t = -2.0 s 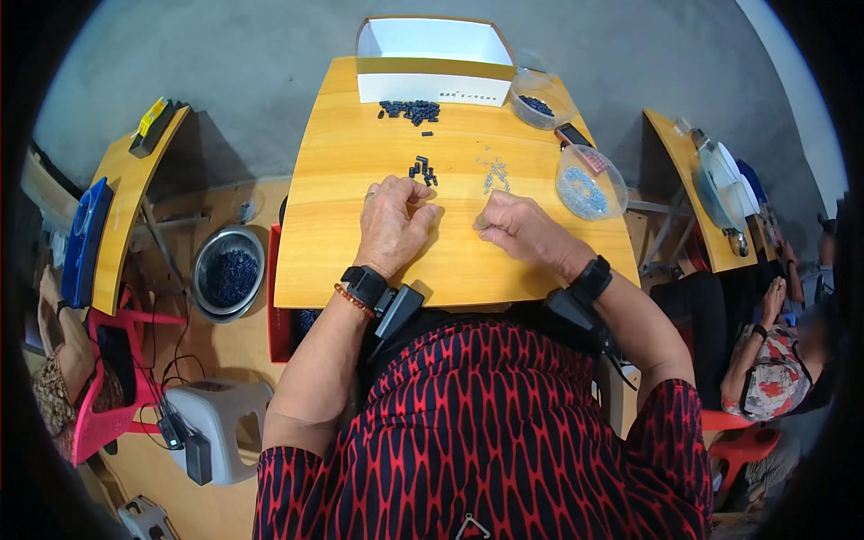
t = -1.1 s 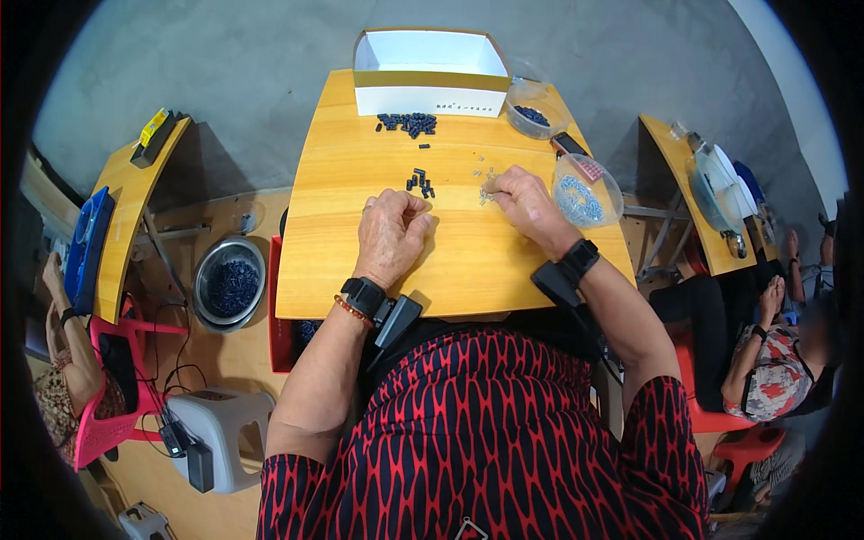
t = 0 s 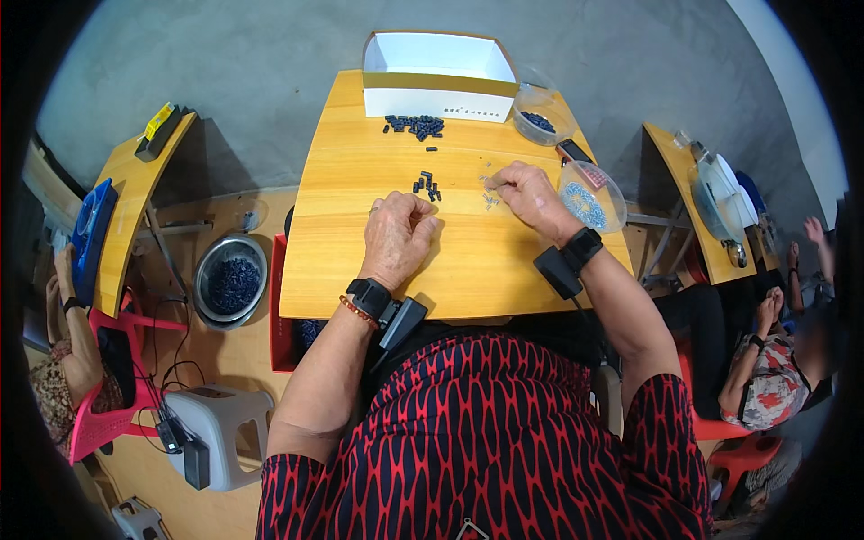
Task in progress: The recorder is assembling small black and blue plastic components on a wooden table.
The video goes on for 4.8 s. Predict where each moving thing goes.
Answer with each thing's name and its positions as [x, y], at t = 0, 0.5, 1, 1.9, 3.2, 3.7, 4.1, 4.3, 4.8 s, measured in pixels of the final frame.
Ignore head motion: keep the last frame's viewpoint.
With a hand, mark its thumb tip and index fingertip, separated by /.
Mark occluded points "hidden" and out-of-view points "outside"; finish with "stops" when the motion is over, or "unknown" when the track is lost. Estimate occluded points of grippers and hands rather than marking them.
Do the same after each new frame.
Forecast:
right hand: [502, 189]/[489, 183] [503, 183]/[494, 182] [525, 183]/[515, 177] [520, 194]/[514, 189] [518, 181]/[512, 174] [513, 185]/[509, 180] [513, 187]/[510, 183] [514, 182]/[510, 177] [508, 180]/[501, 175]

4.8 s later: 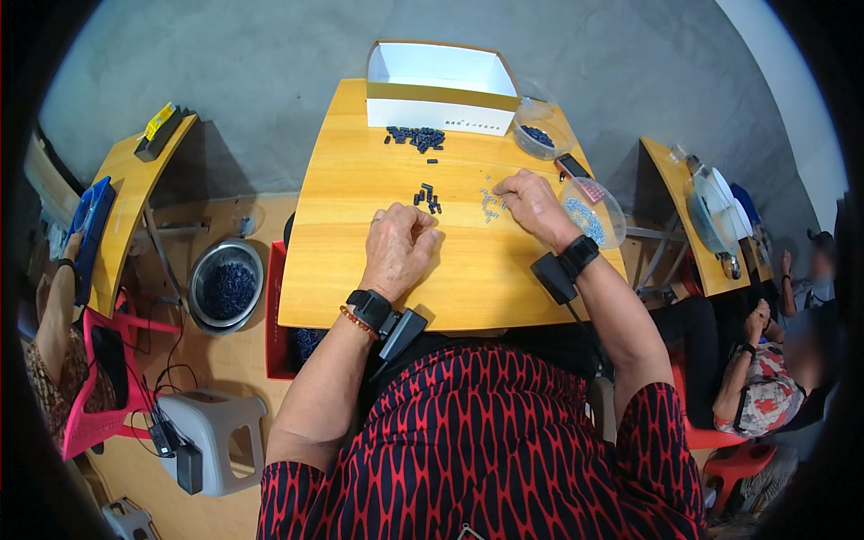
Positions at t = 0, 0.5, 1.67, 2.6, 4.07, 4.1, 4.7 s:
left hand: [433, 235]/[425, 227] [432, 234]/[425, 226] [430, 233]/[424, 224] [430, 233]/[424, 226] [389, 206]/[388, 201] [393, 209]/[392, 204] [410, 208]/[403, 197]
right hand: [507, 194]/[500, 189] [502, 204]/[491, 199] [510, 214]/[501, 210] [516, 216]/[512, 212] [506, 219]/[507, 219] [505, 222]/[507, 222] [498, 238]/[499, 237]

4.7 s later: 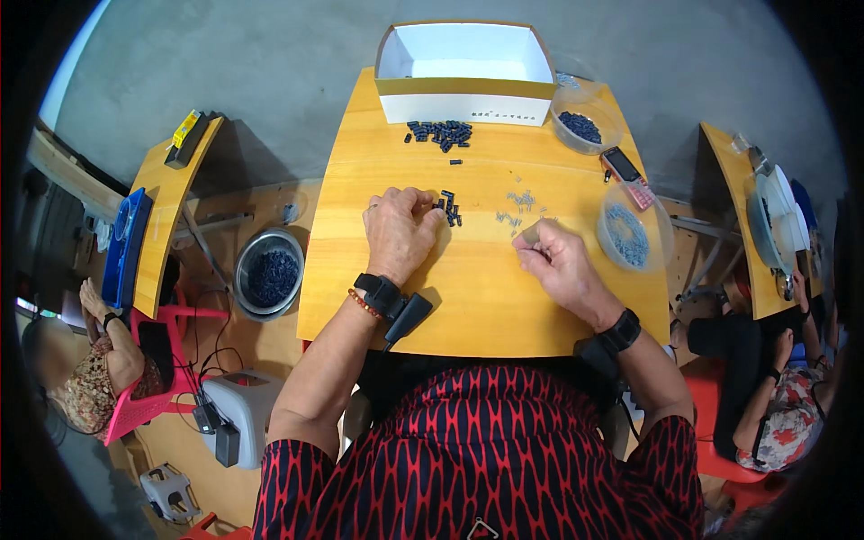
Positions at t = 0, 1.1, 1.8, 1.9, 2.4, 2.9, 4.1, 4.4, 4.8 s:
black plastic tube housing: [439, 205] [482, 226] [487, 236] [486, 236] [489, 232] [494, 232] [407, 192] [425, 198] [445, 199]
tiny pale blue insert: [514, 235] [490, 222] [495, 232] [495, 232] [496, 230] hidden hidden hidden hidden
left hand: [432, 213]/[425, 201] [484, 233]/[475, 215] [489, 244]/[479, 227] [490, 244]/[480, 227] [490, 241]/[475, 223] [493, 238]/[477, 222] [412, 195]/[406, 187] [428, 201]/[423, 195] [445, 204]/[441, 197]
right hand: [523, 252]/[525, 250] [496, 223]/[494, 215] [514, 235]/[500, 225] [516, 240]/[506, 228] [508, 237]/[501, 224] [514, 227]/[510, 212] [463, 228]/[470, 220] [467, 228]/[474, 226] [482, 218]/[481, 213]

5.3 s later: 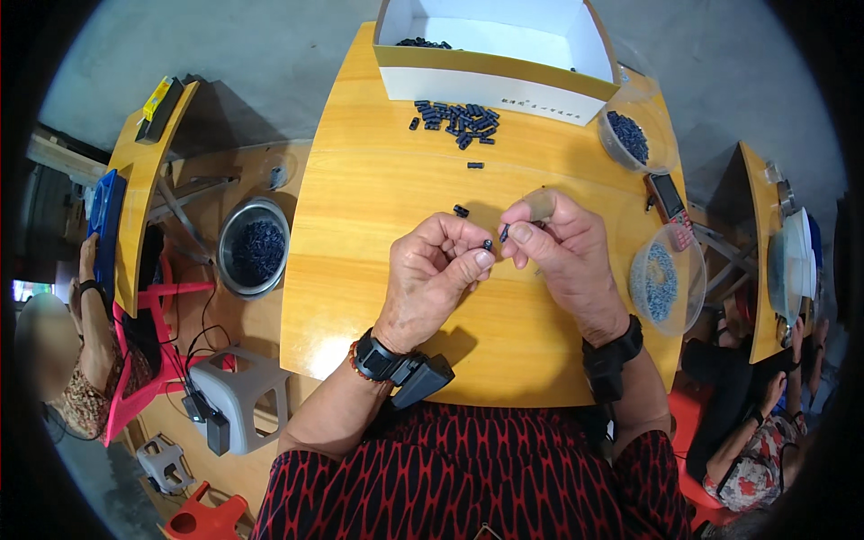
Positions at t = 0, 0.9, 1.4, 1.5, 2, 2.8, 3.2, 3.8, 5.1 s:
black plastic tube housing: [487, 246] [491, 252] [487, 252] [485, 252] [484, 240] [495, 252] [479, 236] [451, 211] hidden
small dark blue plastic plug: [504, 234] [496, 242] [491, 246] [491, 245] [487, 236] [498, 249] [481, 233] [453, 207] hidden
left hand: [490, 251]/[486, 240] [494, 257]/[490, 249] [493, 260]/[485, 252] [492, 259]/[482, 251] [482, 250]/[477, 243] [490, 257]/[497, 259] [488, 262]/[489, 262] [447, 224]/[450, 220] [351, 272]/[349, 262]
right hand: [516, 228]/[507, 220] [508, 241]/[507, 233] [502, 244]/[502, 238] [498, 249]/[495, 243] [504, 263]/[501, 223] [491, 272]/[490, 232] [486, 278]/[488, 249] [558, 197]/[557, 198] [505, 241]/[500, 237]

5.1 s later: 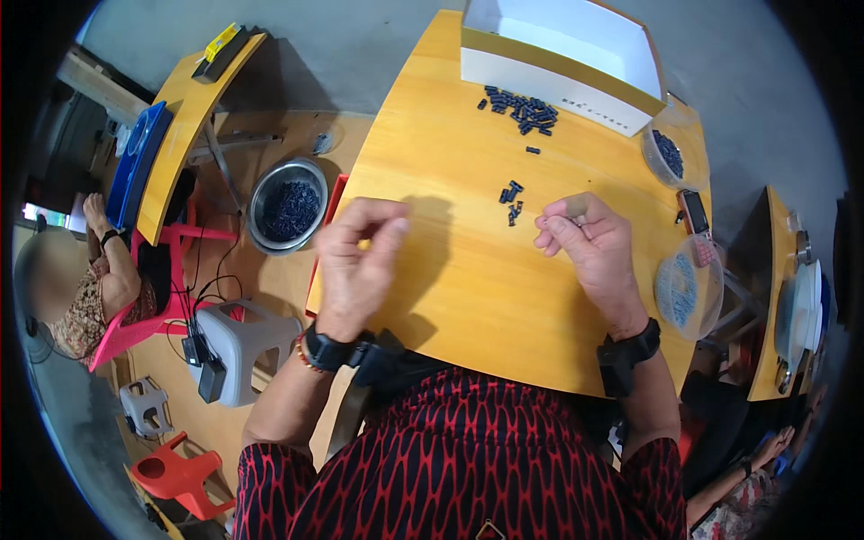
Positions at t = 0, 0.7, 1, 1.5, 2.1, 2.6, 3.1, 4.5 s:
black plastic tube housing: [505, 196] [499, 194] [493, 192] [540, 224] [538, 228] [537, 233] [533, 217] [502, 185]
left hand: [401, 223]/[401, 213] [490, 205]/[490, 188] [484, 199]/[485, 185] [540, 233]/[534, 219] [534, 234]/[530, 229] [535, 234]/[527, 234] [531, 225]/[523, 221] [503, 189]/[498, 180]
right hand: [552, 221]/[548, 216] [546, 229]/[544, 225] [557, 220]/[553, 213] [558, 224]/[559, 218] [552, 230]/[552, 223] [550, 237]/[549, 227] [567, 224]/[568, 216] [540, 222]/[547, 214]

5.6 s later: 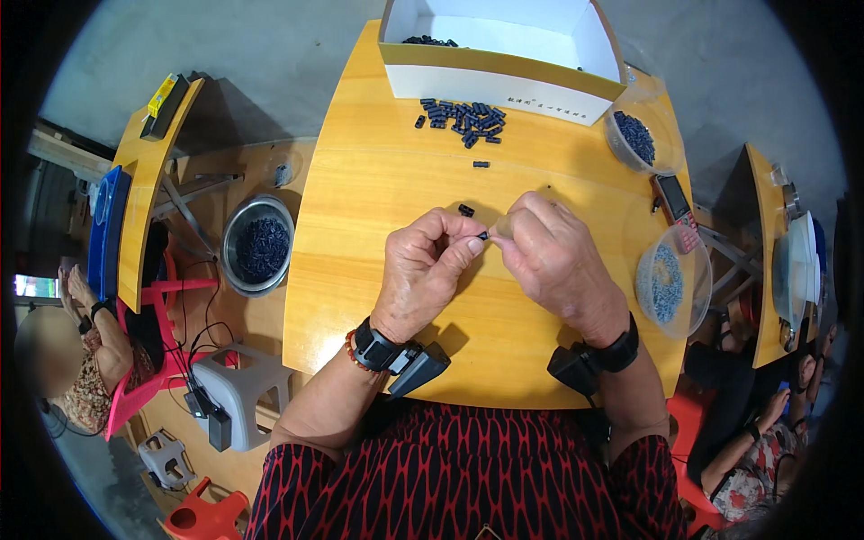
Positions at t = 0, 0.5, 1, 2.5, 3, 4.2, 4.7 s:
black plastic tube housing: [482, 235] [488, 244] [488, 245] [422, 196] [437, 202] [473, 219] [476, 220]
small dark blue plastic plug: hidden hidden hidden [472, 231] [468, 234] [490, 209] [485, 213]
left hand: [480, 242]/[481, 232] [483, 250]/[483, 248] [486, 252]/[484, 247] [428, 201]/[426, 192] [439, 207]/[439, 199] [472, 224]/[470, 213] [474, 225]/[473, 217]
right hand: [504, 243]/[519, 240] [506, 246]/[522, 239] [510, 249]/[529, 242] [505, 218]/[497, 207] [481, 237]/[490, 231] [502, 208]/[497, 200] [497, 208]/[497, 203]

